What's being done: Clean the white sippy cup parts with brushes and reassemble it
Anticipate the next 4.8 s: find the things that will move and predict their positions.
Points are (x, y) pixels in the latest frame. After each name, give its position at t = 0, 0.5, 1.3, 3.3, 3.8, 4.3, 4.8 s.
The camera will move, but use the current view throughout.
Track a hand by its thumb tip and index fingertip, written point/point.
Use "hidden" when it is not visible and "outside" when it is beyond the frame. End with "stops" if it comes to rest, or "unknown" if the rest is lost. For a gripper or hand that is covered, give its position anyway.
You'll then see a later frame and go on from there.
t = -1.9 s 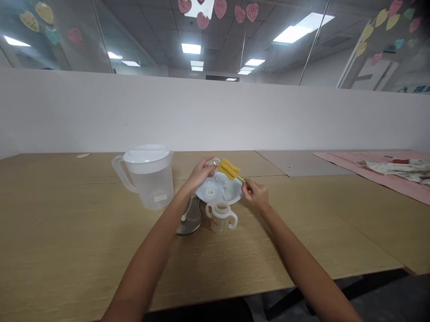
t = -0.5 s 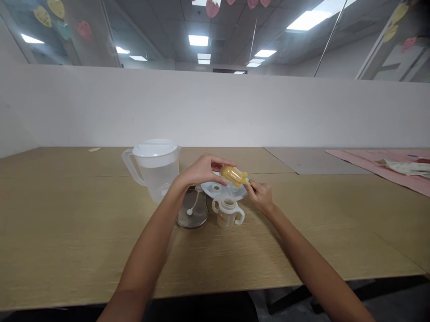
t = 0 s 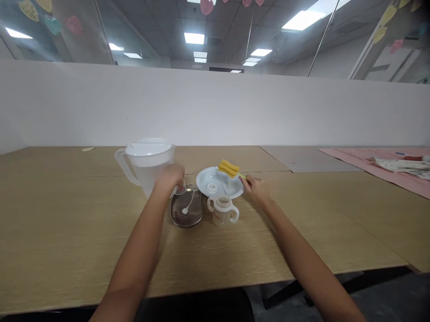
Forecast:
white screw collar ring: (211, 188) (211, 188) (211, 188) (211, 188) (211, 188) (217, 187) (223, 187)
clear silicone nipple spout: (228, 188) (228, 188) (223, 171) hidden (192, 208) stops

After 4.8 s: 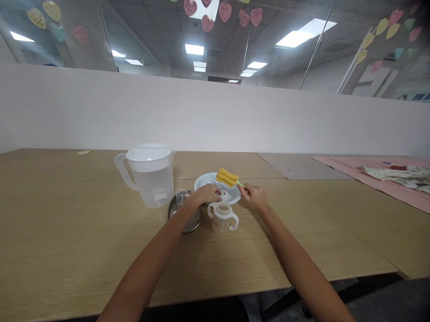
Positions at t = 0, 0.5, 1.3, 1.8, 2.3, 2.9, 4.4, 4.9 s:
yellow sponge brush with green handle: (230, 179) (230, 179) (240, 174) (236, 178) (232, 182) (233, 184) (236, 178) (249, 165)
sippy cup body with white handles: (222, 217) (222, 217) (222, 217) (222, 217) (222, 217) (222, 217) (222, 217) (226, 208)
white screw collar ring: (221, 192) (219, 187) (215, 172) (230, 173) (221, 174) (225, 177) (191, 214) (191, 214)
left hand: (221, 200)/(220, 196) (221, 198)/(217, 197) (214, 181)/(220, 167) (225, 182)/(233, 166) (216, 182)/(227, 168) (220, 185)/(232, 170) (222, 204)/(219, 198) (230, 211)/(236, 196)
right hand: (239, 187)/(245, 193) (240, 186)/(246, 193) (244, 185)/(248, 194) (239, 186)/(243, 194) (239, 188)/(244, 195) (237, 191)/(242, 199) (244, 187)/(247, 194) (253, 184)/(251, 177)

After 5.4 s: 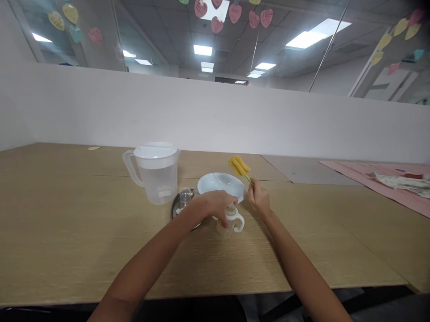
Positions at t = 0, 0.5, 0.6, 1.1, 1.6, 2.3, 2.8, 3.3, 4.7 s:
yellow sponge brush with green handle: (241, 168) (252, 159) (254, 162) (227, 177) (228, 181) (250, 185) (251, 199) stops
sippy cup body with white handles: (229, 219) (226, 185) (219, 177) (206, 171) (208, 174) (244, 216) (238, 216) (231, 216) (231, 216)
thin wire straw brush: (224, 185) (224, 185) (224, 185) (224, 185) (224, 185) (224, 185) (224, 185) (221, 183) (229, 157)
left hand: (228, 229)/(235, 211) (230, 200)/(231, 181) (225, 190)/(224, 172) (209, 174)/(217, 171) (215, 174)/(218, 174) (254, 224)/(257, 195) unknown
right hand: (251, 187)/(249, 181) (256, 182)/(256, 174) (255, 184)/(251, 180) (243, 187)/(243, 189) (245, 189)/(245, 188) (248, 202)/(252, 202) (235, 177)/(235, 179) (229, 184)/(222, 184) (233, 166)/(224, 162)

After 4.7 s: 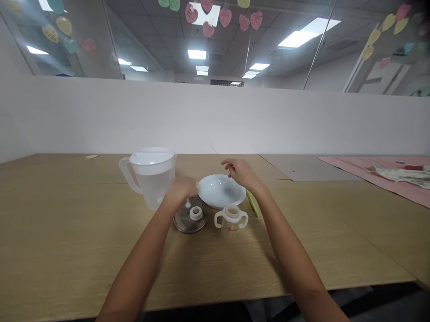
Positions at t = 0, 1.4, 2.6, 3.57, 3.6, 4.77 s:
weighted straw with round disc: hidden (211, 166) (224, 176) (227, 168) (227, 168) (232, 168)
thin wire straw brush: (222, 161) (236, 141) (241, 171) (248, 161) (248, 161) (251, 157)
right hand: (231, 168)/(222, 165) (228, 154)/(227, 152) (275, 150)/(253, 167) (232, 152)/(228, 168) (232, 153)/(231, 169) (262, 138)/(262, 157)

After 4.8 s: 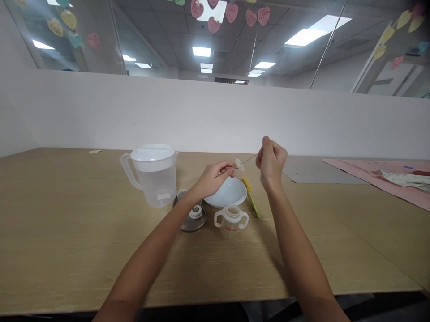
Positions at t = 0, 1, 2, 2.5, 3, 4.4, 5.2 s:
white screw collar ring: (196, 212) (196, 212) (196, 212) (196, 212) hidden (195, 203) (228, 173)
clear silicone nipple spout: (196, 209) (196, 209) (196, 209) hidden hidden (194, 200) (225, 172)
weighted straw with round disc: (233, 167) (220, 177) (224, 170) (228, 174) (231, 177) (227, 194) (228, 188)
thin wire straw brush: (254, 157) (255, 166) (224, 193) hidden hidden hidden hidden
left hand: (235, 169)/(238, 171) (219, 176)/(221, 178) (220, 177)/(216, 180) unknown
right hand: (266, 137)/(265, 157) (260, 156)/(263, 166) (225, 172)/(222, 169) unknown

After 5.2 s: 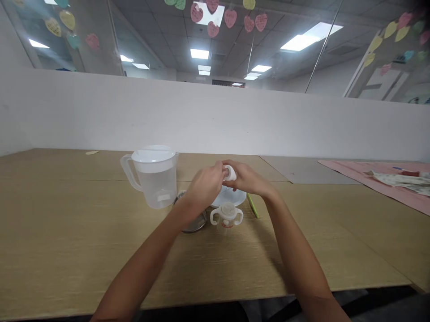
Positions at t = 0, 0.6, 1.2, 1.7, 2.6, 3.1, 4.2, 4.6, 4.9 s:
white screw collar ring: (229, 174) (245, 176) (228, 200) (227, 204) (228, 205) (229, 205) (229, 207) stops
clear silicone nipple spout: (226, 173) (238, 175) (230, 190) (224, 198) (227, 200) (228, 199) hidden hidden hidden
weighted straw with round disc: (228, 189) (237, 192) hidden hidden hidden hidden hidden hidden hidden
left hand: (223, 174)/(222, 175) (236, 175)/(236, 178) (215, 196)/(222, 195) (219, 219)/(218, 210) (221, 219)/(223, 205) (221, 221)/(221, 209) (223, 224)/(228, 212) (223, 225)/(225, 215) (204, 208)/(212, 185)
right hand: (224, 183)/(215, 165) (236, 192)/(225, 172) (220, 209)/(216, 204) (225, 210)/(220, 204) (233, 201)/(223, 202) (234, 200)/(223, 200) (228, 202)/(224, 196) (226, 198)/(224, 193) (224, 203)/(226, 195)

